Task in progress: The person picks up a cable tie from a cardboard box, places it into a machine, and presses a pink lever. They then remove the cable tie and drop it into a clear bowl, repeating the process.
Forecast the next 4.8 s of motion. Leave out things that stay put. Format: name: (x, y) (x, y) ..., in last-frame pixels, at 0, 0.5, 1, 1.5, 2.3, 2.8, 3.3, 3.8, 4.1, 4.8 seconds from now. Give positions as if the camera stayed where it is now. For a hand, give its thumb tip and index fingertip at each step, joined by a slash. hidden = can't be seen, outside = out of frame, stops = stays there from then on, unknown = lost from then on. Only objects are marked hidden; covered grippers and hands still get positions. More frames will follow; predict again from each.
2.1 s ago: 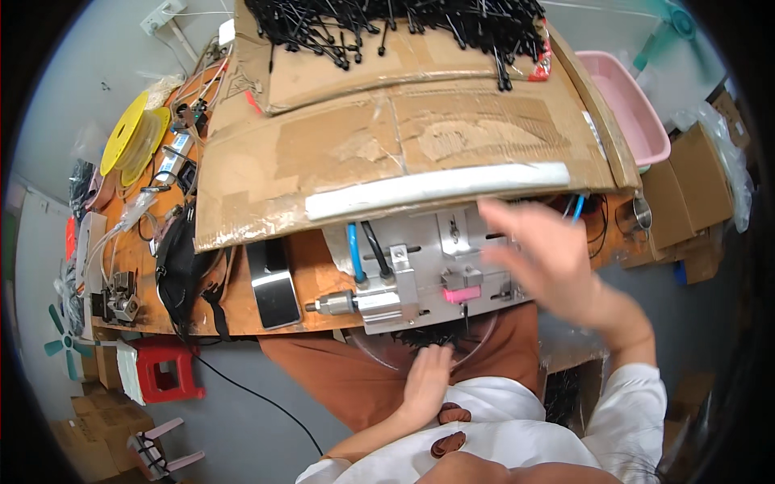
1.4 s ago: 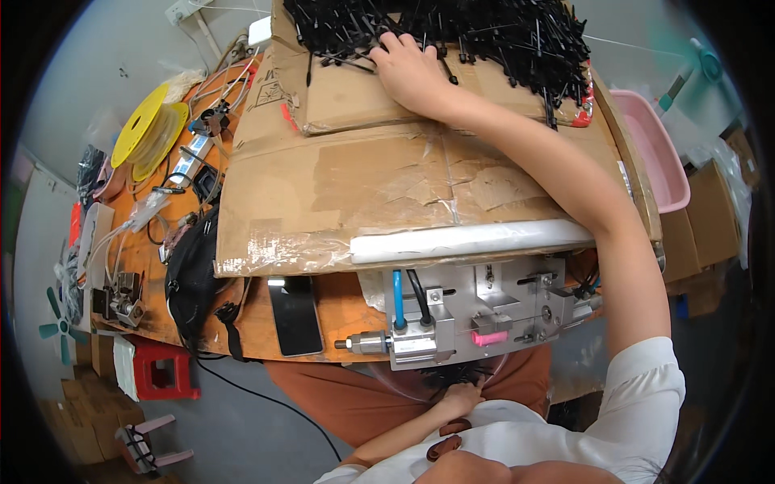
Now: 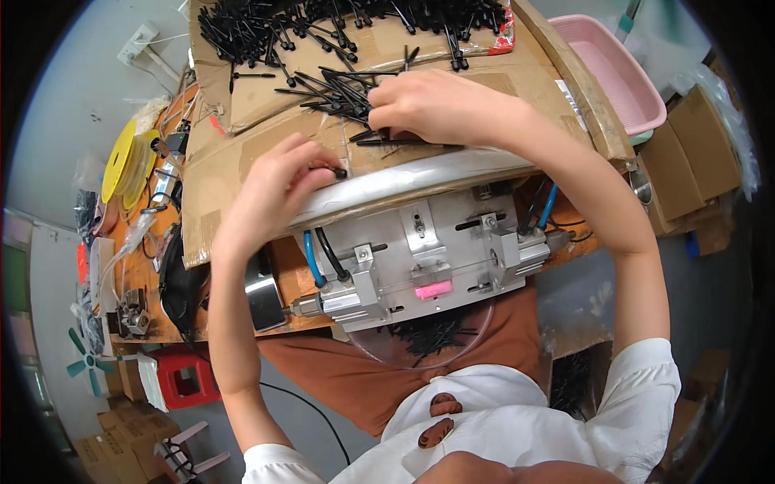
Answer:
black cable tie: (335, 173) (284, 168) (426, 274) (428, 264) hidden hidden hidden hidden hidden hidden
black cable tie: (381, 133) (424, 27) (578, 107) (500, 283) (433, 287) (433, 287) hidden hidden hidden hidden
black cable tie: hidden hidden hidden hidden (310, 102) (320, 221) (428, 276) (424, 312) hidden hidden
black cable tie: hidden hidden hidden hidden hidden hidden (572, 145) (430, 283) (432, 290) hidden
black cable tie: hidden hidden hidden hidden (326, 148) (326, 148) (326, 148) (321, 155) (319, 159) (434, 277)
left hand: (326, 179)/(324, 168) (308, 226)/(299, 208) (436, 327)/(434, 286) (422, 309)/(430, 258) (264, 105)/(279, 97) (346, 288)/(342, 257) (427, 334)/(432, 286) (340, 158)/(333, 144) (323, 192)/(321, 177) (428, 337)/(432, 291)
right hand: (398, 125)/(377, 121) (461, 27)/(441, 26) (620, 133)/(589, 103) (499, 305)/(509, 258) (471, 180)/(449, 159) (493, 57)/(490, 44) (566, 203)/(565, 169) (442, 329)/(433, 293) (459, 276)/(438, 243) (456, 49)/(449, 33)

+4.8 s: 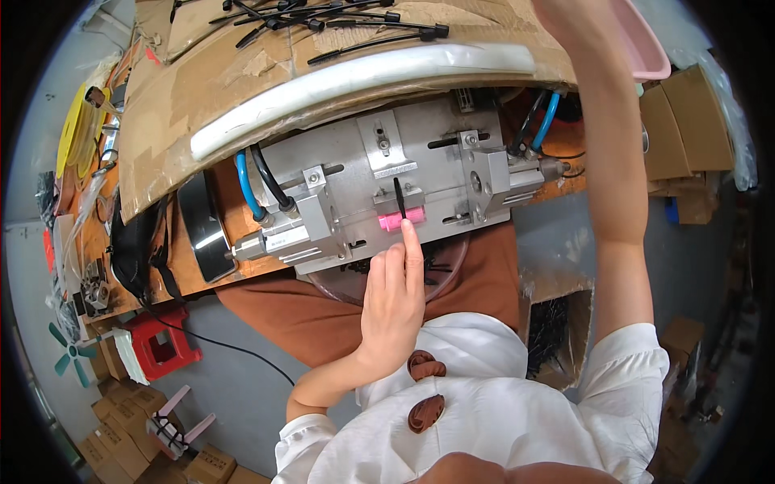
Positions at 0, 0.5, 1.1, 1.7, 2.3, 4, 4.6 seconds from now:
black cable tie: hidden hidden hidden (230, 69) (394, 200) hidden hidden
black cable tie: hidden hidden hidden (373, 13) outside hidden hidden
black cable tie: hidden hidden hidden hidden hidden (282, 24) (262, 71)
left hand: (396, 278)/(399, 223) (386, 291)/(378, 235) (425, 54)/(399, 31) (238, 94)/(233, 87) (400, 266)/(397, 217) (268, 32)/(273, 13) (268, 82)/(264, 68)
right hand: outside (427, 271)/(422, 227) (489, 73)/(480, 43) outside (564, 5)/outside (430, 1)/outside (453, 17)/(450, 8)

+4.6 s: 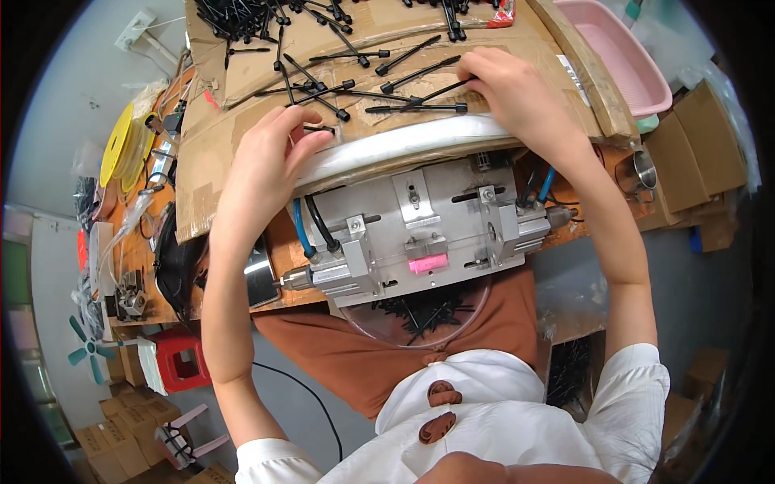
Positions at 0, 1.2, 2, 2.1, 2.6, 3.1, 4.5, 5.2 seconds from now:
black cable tie: (315, 128) (426, 235) hidden hidden hidden hidden hidden hidden
black cable tie: (436, 93) (505, 253) (430, 285) hidden hidden hidden hidden hidden
black cable tie: hidden hidden (406, 246) (429, 253) (437, 260) hidden hidden hidden
black cable tie: (418, 109) (418, 109) (418, 109) (415, 101) (470, 238) (431, 247) hidden hidden
black cable tie: hidden hidden hidden hidden (388, 98) (388, 98) (427, 241) hidden
black cable tie: hidden hidden hidden hidden hidden hidden (281, 96) (421, 250)
black cable tie: hidden hidden hidden hidden hidden hidden (423, 77) (486, 109)
left hand: (321, 139)/(316, 125) (430, 282)/(425, 230) (421, 311)/(415, 266) (436, 309)/(431, 269) (382, 218)/(372, 171) (330, 205)/(321, 188) (287, 125)/(282, 117) (426, 309)/(428, 261)
right hand: (472, 81)/(470, 74) (494, 267)/(504, 221) (461, 98)/(450, 75) (462, 94)/(451, 80) (470, 295)/(466, 265) (448, 292)/(436, 250) (444, 283)/(428, 241) (495, 184)/(487, 161)

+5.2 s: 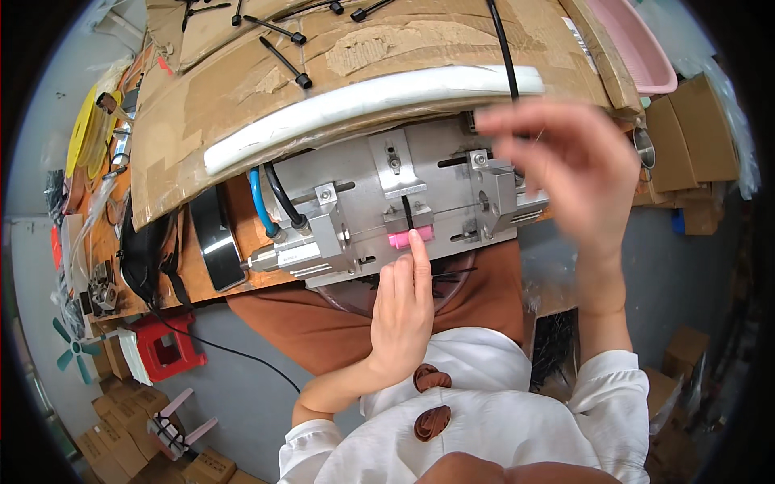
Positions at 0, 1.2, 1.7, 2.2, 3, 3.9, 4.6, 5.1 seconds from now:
black cable tie: (504, 54) (419, 232) (419, 232) hidden hidden hidden hidden hidden
black cable tie: (285, 62) (259, 71) (264, 144) (416, 216) hidden hidden hidden hidden
black cable tie: hidden outside (515, 1) (590, 84) (417, 223) hidden hidden hidden
black cable tie: (274, 28) (274, 28) (274, 28) (274, 28) (280, 24) (369, 209) (424, 240) hidden
black cable tie: hidden hidden (425, 1) (425, 1) (425, 1) (468, 0) (454, 218) (420, 226)
black cable tie: hidden outside outside outside outside outside outside (294, 25)
left hand: (412, 284)/(416, 231) (282, 122)/(285, 101) (311, 208)/(286, 154) (418, 285)/(421, 233) (293, 46)/(278, 30) (394, 278)/(375, 222) (394, 203)/(400, 139) (315, 87)/(312, 59)
right hand: (508, 146)/(501, 117) outside (543, 40)/(521, 20) (593, 149)/(590, 118) (425, 278)/(417, 236) (459, 18)/(457, 13) (456, 276)/(458, 235) (431, 284)/(427, 236)

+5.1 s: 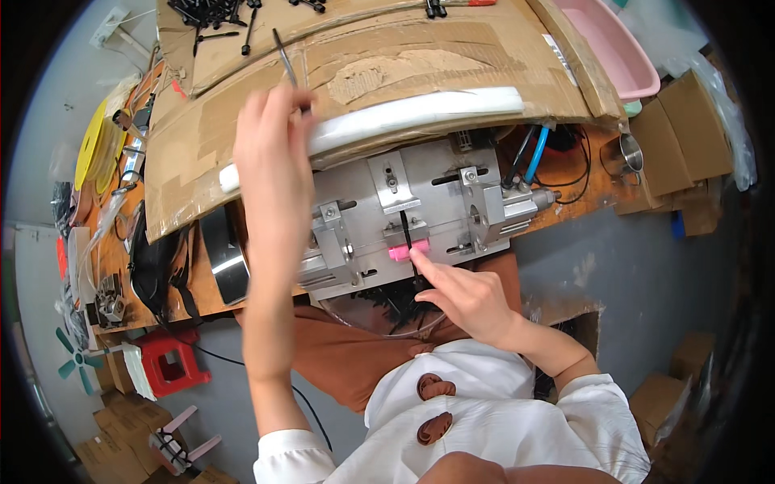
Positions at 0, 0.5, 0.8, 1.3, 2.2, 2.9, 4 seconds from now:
black cable tie: (288, 67) (402, 226) (404, 229) hidden hidden hidden hidden
bunch of black cable ties: hidden hidden hidden (272, 1) outside (324, 44) (300, 70)
left hand: (309, 120)/(305, 95) (409, 296)/(409, 242) (424, 299)/(419, 253) (462, 323)/(462, 308) (464, 326)/(467, 304) (456, 333)/(458, 309) (214, 113)/(219, 100)
right hand: (424, 296)/(416, 250) (465, 272)/(473, 223) (470, 243)/(470, 195) (234, 49)/outside (261, 20)/outside (353, 72)/(318, 29) (315, 47)/(302, 49)

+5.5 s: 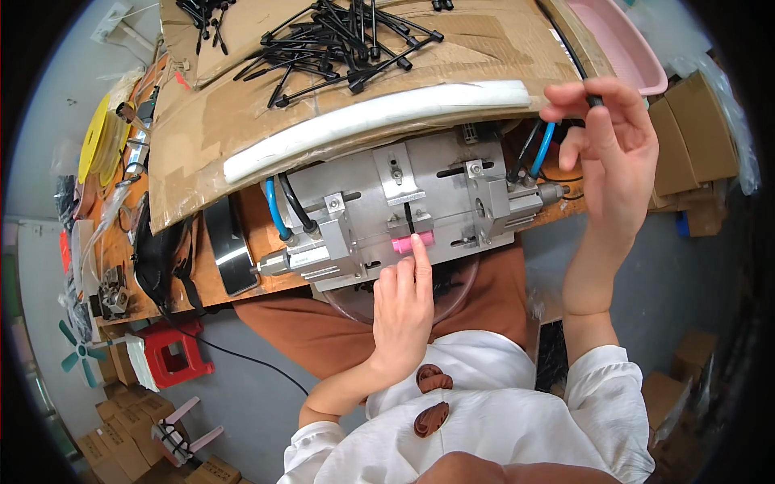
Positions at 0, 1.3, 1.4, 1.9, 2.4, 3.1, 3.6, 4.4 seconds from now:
black cable tie: (572, 54) (419, 247) (419, 247) hidden hidden hidden hidden hidden
black cable tie: hidden (340, 183) (396, 228) (411, 224) hidden hidden hidden hidden
black cable tie: hidden (348, 69) (342, 38) (491, 219) (414, 234) hidden hidden hidden
black cable tie: hidden hidden hidden hidden hidden (237, 59) (357, 223) hidden
black cable tie: hidden hidden hidden (410, 26) (410, 26) (410, 28) (556, 26) (420, 233)
left hand: (417, 285)/(417, 237) (355, 273)/(350, 208) (401, 291)/(399, 242) (417, 286)/(414, 241) (380, 292)/(363, 238) (212, 83)/(219, 65) (362, 283)/(360, 241) (383, 298)/(362, 249)
right hand: (595, 110)/(581, 77) (363, 58)/(363, 49) (365, 40)/(372, 34) (488, 229)/(493, 191) (422, 288)/(411, 238) (446, 31)/(453, 23) (563, 36)/(544, 24) (434, 290)/(428, 242)

